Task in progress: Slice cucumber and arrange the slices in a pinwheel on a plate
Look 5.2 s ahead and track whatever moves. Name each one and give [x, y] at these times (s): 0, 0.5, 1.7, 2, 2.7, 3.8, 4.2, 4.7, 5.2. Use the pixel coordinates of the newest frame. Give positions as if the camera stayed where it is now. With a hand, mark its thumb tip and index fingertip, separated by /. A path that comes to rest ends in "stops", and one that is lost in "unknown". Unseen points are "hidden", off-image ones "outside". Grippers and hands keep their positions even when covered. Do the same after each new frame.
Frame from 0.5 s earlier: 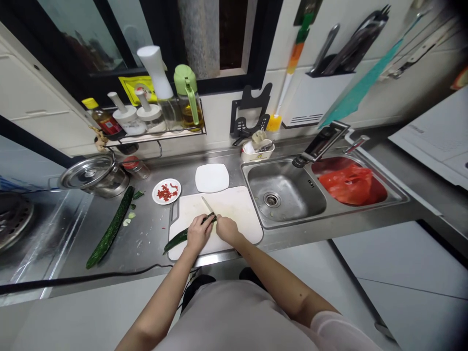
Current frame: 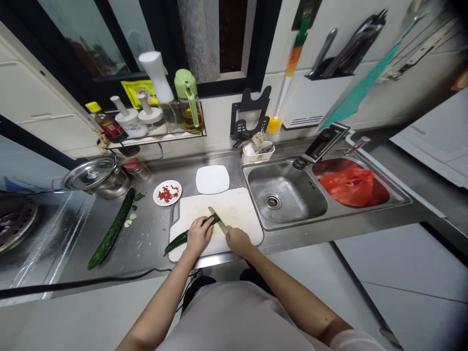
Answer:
kitchen knife with black handle: [223, 226] [227, 221] [233, 219] [235, 216] [236, 216] [226, 218] [223, 219] [220, 221] [220, 223]
round cucumber slice: hidden [221, 213] [207, 203] [187, 204] [186, 202] stops
left hand: [211, 226]/[214, 217] [208, 224]/[206, 216] [204, 204]/[204, 203] [183, 205]/[183, 204] [181, 202]/[182, 201] [210, 222]/[212, 217] stops
right hand: [229, 234]/[227, 233] [232, 225]/[230, 222] [237, 226]/[236, 215] [239, 224]/[239, 215] [238, 221]/[238, 215] [230, 221]/[230, 223] [226, 223]/[227, 224] [224, 226]/[224, 226] [226, 231]/[225, 231]

